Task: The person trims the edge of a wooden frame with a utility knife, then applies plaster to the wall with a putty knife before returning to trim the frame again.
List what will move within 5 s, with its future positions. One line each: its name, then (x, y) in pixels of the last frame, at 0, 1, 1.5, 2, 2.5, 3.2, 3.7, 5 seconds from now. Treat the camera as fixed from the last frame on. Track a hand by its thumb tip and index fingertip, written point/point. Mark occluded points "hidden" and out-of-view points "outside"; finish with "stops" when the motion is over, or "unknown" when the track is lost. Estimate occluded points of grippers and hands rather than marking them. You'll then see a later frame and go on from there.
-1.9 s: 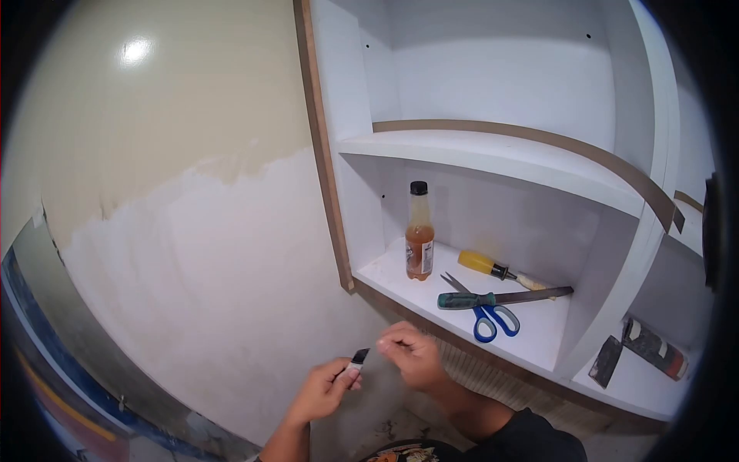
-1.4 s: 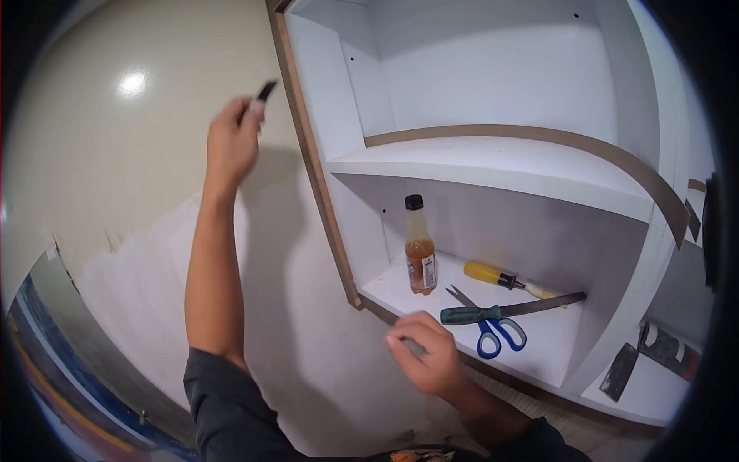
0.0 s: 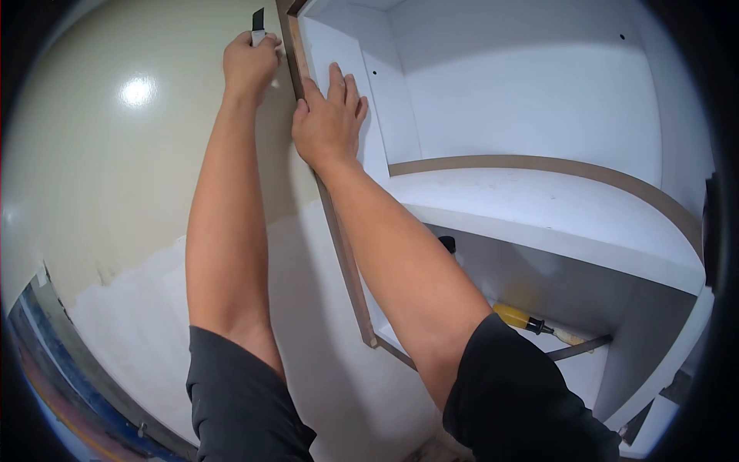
black utility knife blade: (257, 27) (276, 32) (277, 29) (280, 20) (280, 19) (282, 21) stops
left hand: (272, 33)/(275, 42) (290, 43)/(289, 40) (277, 32)/(272, 41) (277, 22)/(276, 28) (276, 19)/(275, 29) (282, 21)/(282, 31) (282, 27)/(282, 34) (283, 27)/(284, 36)
right hand: (303, 107)/(308, 81) (307, 115)/(312, 85) (311, 129)/(313, 99) (312, 131)/(313, 98) unknown

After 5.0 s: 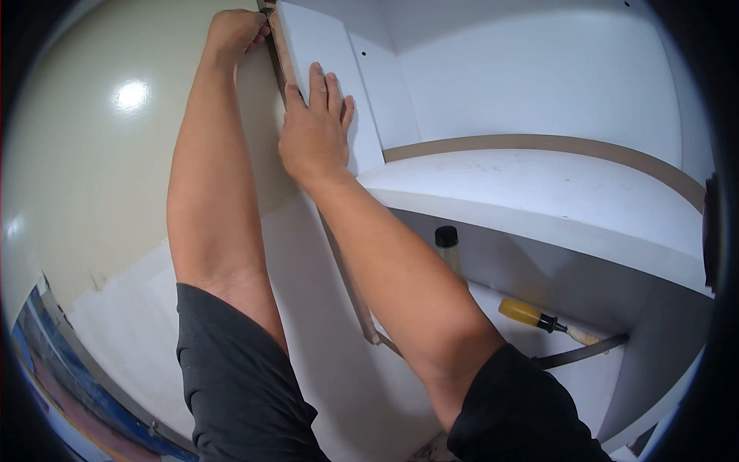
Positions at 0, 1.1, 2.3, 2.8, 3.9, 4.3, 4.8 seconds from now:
black utility knife blade: (264, 14) (265, 22) (268, 26) (268, 31) (271, 41) (271, 46) (272, 51)
left hand: (263, 17)/(265, 25) (266, 25)/(268, 33) (266, 31)/(268, 41) (267, 35)/(271, 44) (273, 44)/(274, 55) (273, 51)/(274, 61) (275, 56)/(276, 64)

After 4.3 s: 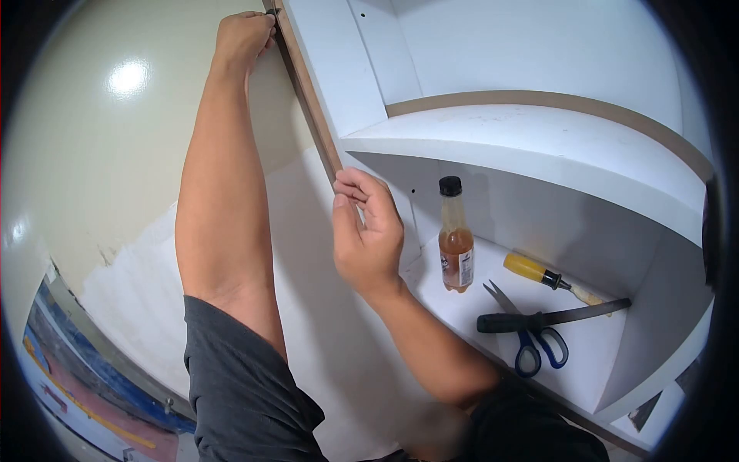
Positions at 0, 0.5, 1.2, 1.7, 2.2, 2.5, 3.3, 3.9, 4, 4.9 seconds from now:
black utility knife blade: (271, 13) (273, 17) (276, 30) (282, 42) (287, 56) (289, 62) (298, 86) (308, 102) (310, 106) (322, 142)
left hand: (274, 17)/(275, 27) (276, 22)/(277, 30) (281, 34)/(281, 42) (284, 46)/(286, 54) (289, 60)/(290, 67) (292, 65)/(292, 71) (299, 91)/(298, 97) (306, 107)/(306, 112) (308, 112)/(307, 116) (322, 147)/(320, 151)
right hand: (342, 201)/(348, 173) (335, 181)/(337, 154) (379, 174)/(377, 171) (378, 173)/(377, 170) (382, 172)/(380, 171) (384, 172)/(379, 172) (381, 157)/(378, 162) (383, 148)/(387, 147) stops

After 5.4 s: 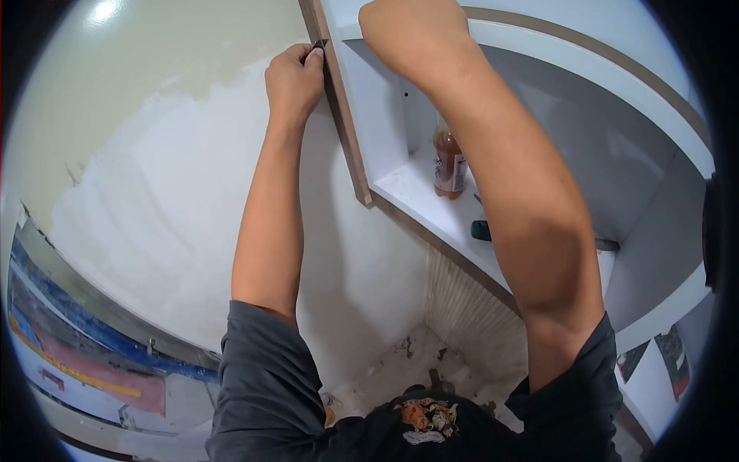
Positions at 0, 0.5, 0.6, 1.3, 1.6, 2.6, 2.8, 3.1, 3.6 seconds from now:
black utility knife blade: (319, 46) (319, 55) (321, 55) (324, 66) (329, 79) (308, 105) (318, 109) (312, 109) (318, 130)
left hand: (317, 51)/(315, 56) (319, 61)/(319, 66) (320, 61)/(319, 65) (324, 72)/(324, 77) (329, 86)/(328, 89) (312, 109)/(311, 109) (316, 115)/(318, 116) (314, 117)/(316, 118) (317, 135)/(320, 136)
right hand: (384, 30)/(390, 33) (384, 29)/(389, 32) (383, 27)/(389, 30) (384, 30)/(388, 30) (388, 29)/(392, 30) (347, 15)/(355, 15) (355, 17)/(363, 17) (345, 8)/(354, 10) (341, 5)/(351, 6)

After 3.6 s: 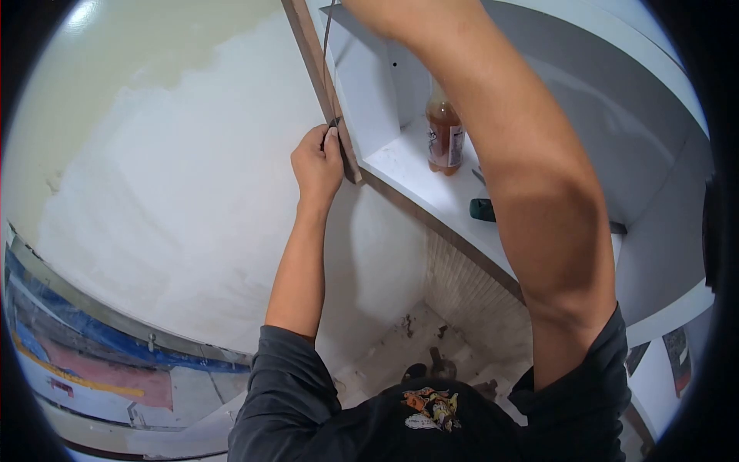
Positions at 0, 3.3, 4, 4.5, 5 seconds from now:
black utility knife blade: (331, 125) hidden (383, 212) (383, 205) (388, 221)

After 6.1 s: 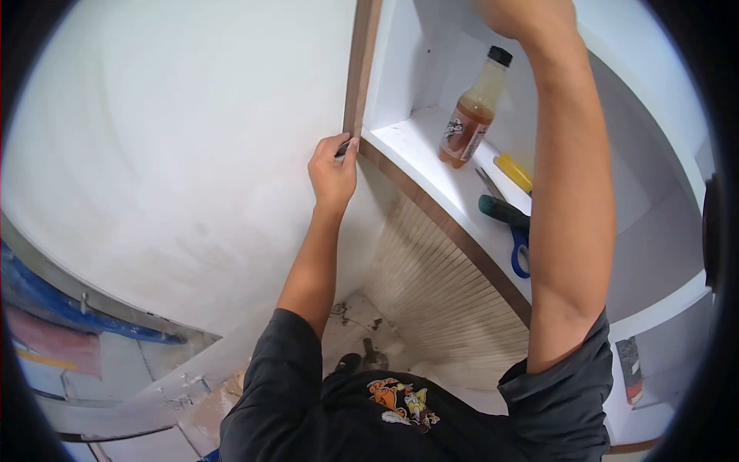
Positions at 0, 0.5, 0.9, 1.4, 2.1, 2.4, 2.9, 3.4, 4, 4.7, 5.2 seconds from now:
black utility knife blade: (343, 148) (336, 155) (340, 151) (348, 130) (350, 135) (348, 135) (347, 142) (346, 138) (346, 141) stops
left hand: (353, 140)/(347, 137) (353, 157)/(338, 152) (338, 163)/(335, 157) (344, 137)/(338, 136) (346, 144)/(342, 143) (346, 143)/(341, 145) (346, 149)/(340, 152) (344, 148)/(340, 150) (344, 150)/(339, 151) (338, 158)/(336, 153) (343, 154)/(341, 149)
right hand: outside outside (351, 180)/(340, 189) (351, 144)/(337, 137) (349, 143)/(342, 140) (346, 142)/(339, 138) (344, 147)/(341, 145) (346, 145)/(344, 141) (345, 146)/(342, 144) (345, 153)/(341, 152) (347, 150)/(342, 150)

